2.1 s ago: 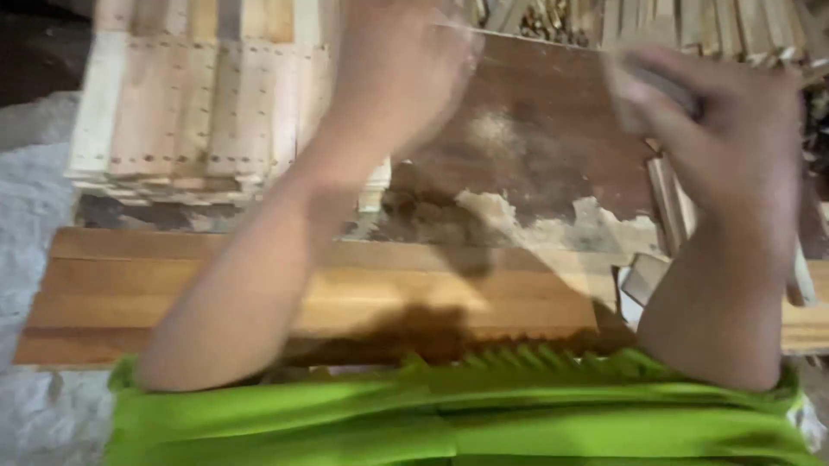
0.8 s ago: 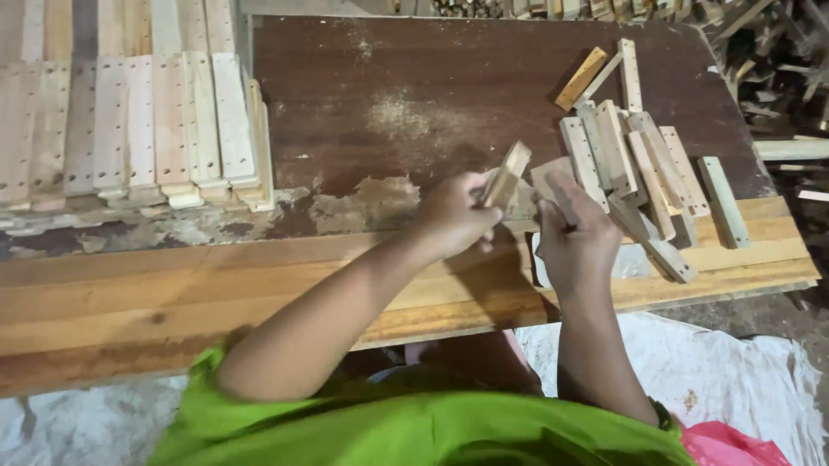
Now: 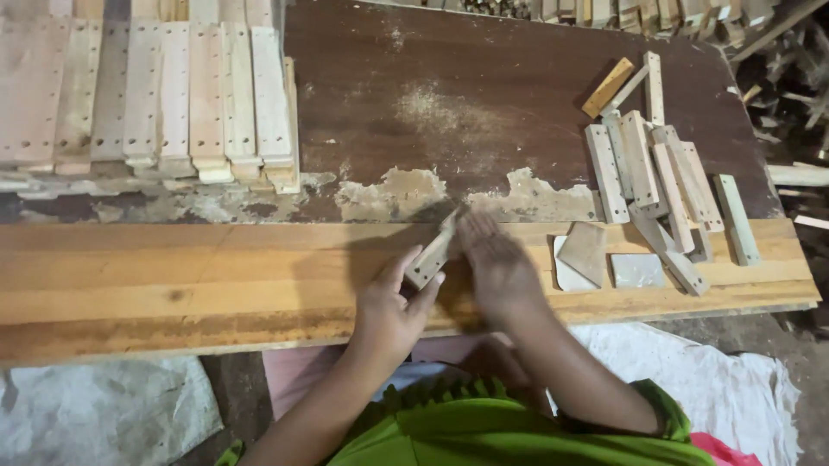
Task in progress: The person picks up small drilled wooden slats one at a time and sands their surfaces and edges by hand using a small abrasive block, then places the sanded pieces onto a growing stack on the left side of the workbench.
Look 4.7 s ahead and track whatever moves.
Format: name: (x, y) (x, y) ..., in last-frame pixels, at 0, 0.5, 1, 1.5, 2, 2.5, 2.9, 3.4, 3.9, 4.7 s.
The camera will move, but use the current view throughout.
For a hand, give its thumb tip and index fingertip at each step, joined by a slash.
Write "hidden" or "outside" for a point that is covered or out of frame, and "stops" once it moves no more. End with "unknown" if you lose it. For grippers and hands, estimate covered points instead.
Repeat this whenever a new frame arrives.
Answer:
small brown sandpaper piece: (471, 223) (470, 201) (467, 203) (428, 249) (417, 273) (427, 245) (460, 202) (463, 194) (421, 233) (444, 246)
drilled wooden slat: (437, 251) (438, 246) (435, 245) (437, 237) (442, 245) (439, 236) (422, 237) (438, 241) (443, 230) (445, 238)
left hand: (437, 276)/(419, 245) (437, 281)/(420, 255) (431, 279)/(420, 253) (426, 277)/(416, 249) (413, 274)/(413, 267) (425, 284)/(414, 260) (411, 270)/(403, 245) (425, 274)/(422, 246) (422, 280)/(419, 254) (426, 283)/(392, 229)
right hand: (464, 256)/(458, 222) (488, 238)/(470, 202) (477, 245)/(457, 213) (456, 276)/(433, 243) (442, 304)/(411, 273) (426, 310)/(424, 245) (480, 227)/(455, 196) (468, 232)/(452, 195) (445, 269)/(419, 231) (467, 279)/(443, 242)

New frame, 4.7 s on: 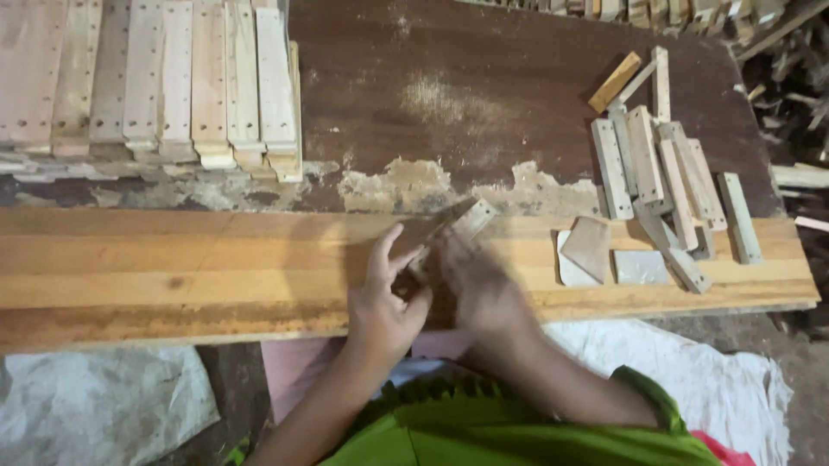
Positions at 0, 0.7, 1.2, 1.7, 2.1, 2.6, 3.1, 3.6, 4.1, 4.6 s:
small brown sandpaper piece: (451, 242) (491, 202) (472, 205) (477, 196) (445, 231) (473, 192) (492, 203) (449, 257) (487, 211) (406, 53)
drilled wooden slat: (453, 234) (449, 246) (445, 241) (439, 235) (457, 239) (452, 242) (463, 248) (461, 243) (452, 241) (318, 129)
left hand: (433, 279)/(400, 224) (431, 283)/(388, 228) (430, 282)/(390, 227) (428, 264)/(408, 240) (423, 285)/(419, 275) (428, 278)/(424, 269) (437, 289)/(445, 282) (428, 294)/(404, 237) (435, 285)/(421, 245) (329, 197)/(297, 174)
right hand: (473, 276)/(450, 238) (500, 235)/(489, 205) (437, 300)/(445, 245) (491, 225)/(477, 189) (463, 266)/(435, 235) (488, 238)/(465, 202) (509, 229)/(490, 202) (440, 315)/(448, 255) (482, 247)/(472, 216) (398, 82)/(384, 92)

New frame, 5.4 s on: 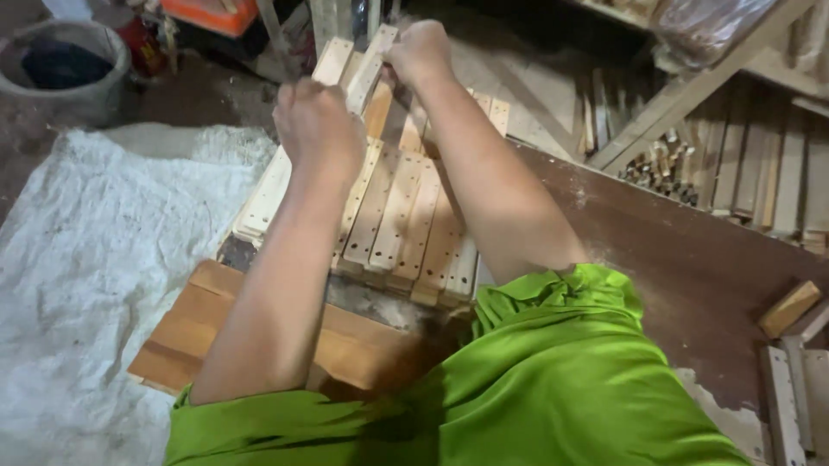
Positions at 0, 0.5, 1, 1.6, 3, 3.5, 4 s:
small brown sandpaper piece: hidden hidden hidden outside (637, 395) (620, 410) (591, 424)
drilled wooden slat: (368, 71) (350, 78) (383, 120) (383, 120) (383, 120) (383, 120) hidden
drilled wooden slat: (784, 405) (784, 405) (784, 405) (774, 380) (622, 453) (625, 448) (616, 435)
left hand: (352, 115)/(337, 100) (352, 106)/(342, 86) (602, 232)/(603, 164) (774, 433)/(774, 397) outside/(580, 437) outside/(572, 422) outside/(560, 414)
right hand: (384, 53)/(394, 60) (342, 26)/(360, 27) unknown

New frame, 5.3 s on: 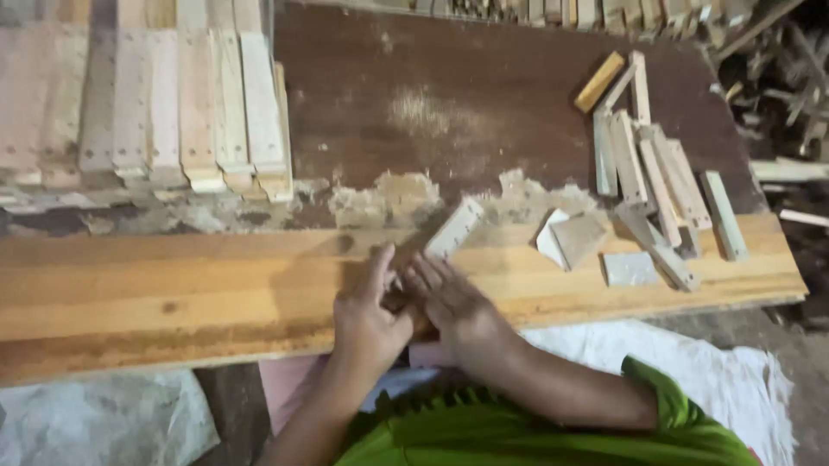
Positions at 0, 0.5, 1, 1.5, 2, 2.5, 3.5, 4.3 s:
small brown sandpaper piece: (414, 269) (467, 196) (443, 223) (408, 265) (473, 213) (427, 263) (451, 235) (440, 244)
left hand: (417, 291)/(392, 238) (418, 270)/(410, 255) (420, 281)/(418, 258) (413, 291)/(412, 256) (429, 289)/(390, 234) (428, 296)/(384, 241) (425, 295)/(392, 242) (422, 287)/(421, 271)
right hand: (451, 286)/(424, 250) (478, 234)/(460, 199) (462, 252)/(445, 216) (421, 305)/(413, 249) (470, 273)/(462, 224) (421, 334)/(431, 253) (465, 271)/(439, 235) (454, 277)/(435, 241)

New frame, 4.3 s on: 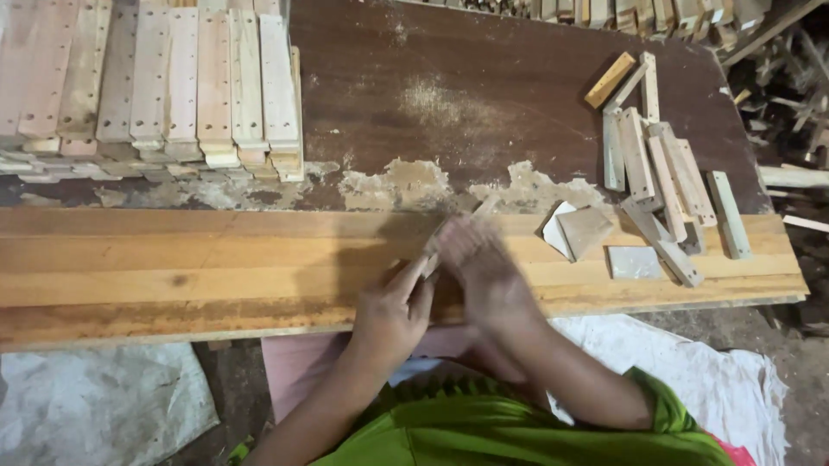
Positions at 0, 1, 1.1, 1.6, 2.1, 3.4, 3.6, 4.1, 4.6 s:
small brown sandpaper piece: (448, 236) (483, 186) (483, 179) (340, 43) hidden outside outside (742, 161) (719, 219)
drilled wooden slat: (459, 237) (454, 234) (449, 227) (278, 85) outside outside hidden hidden hidden
left hand: (430, 276)/(430, 260) (428, 273)/(423, 254) (423, 267)/(420, 247) (275, 171)/(253, 141) outside outside outside (607, 207)/(616, 208) (633, 185)/(631, 178)
right hand: (461, 268)/(443, 233) (509, 216)/(477, 181) (516, 199)/(493, 163) (313, 55)/outside outside outside outside (724, 190)/(715, 156) (701, 237)/(706, 214)

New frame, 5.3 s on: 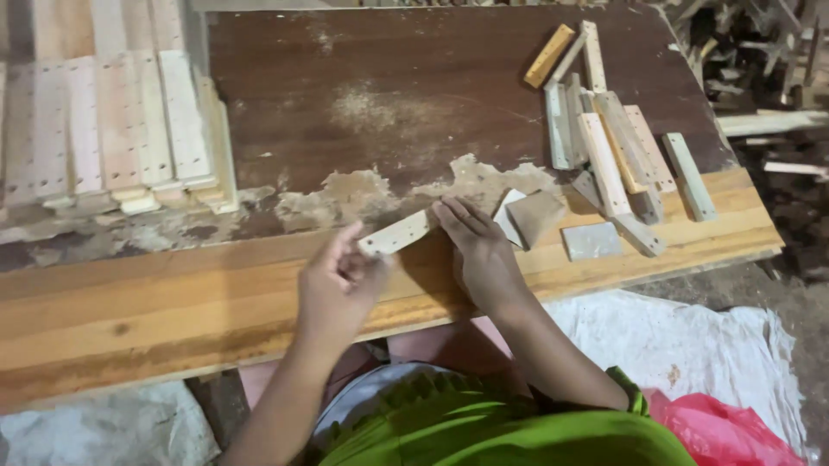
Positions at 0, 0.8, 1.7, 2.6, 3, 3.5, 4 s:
small brown sandpaper piece: (443, 211) (419, 219) (429, 195) (423, 184) (379, 245) (397, 213) (426, 194)
left hand: (383, 268)/(365, 224) (384, 276)/(369, 252) (382, 272)/(364, 247) (389, 271)/(368, 245) (382, 273)/(366, 252) (378, 279)/(372, 273) (380, 277)/(377, 271)
right hand: (461, 229)/(438, 203) (426, 254)/(409, 223) (436, 229)/(420, 193) (443, 213)/(420, 181) (404, 272)/(379, 243) (420, 258)/(394, 225) (433, 232)/(416, 198)

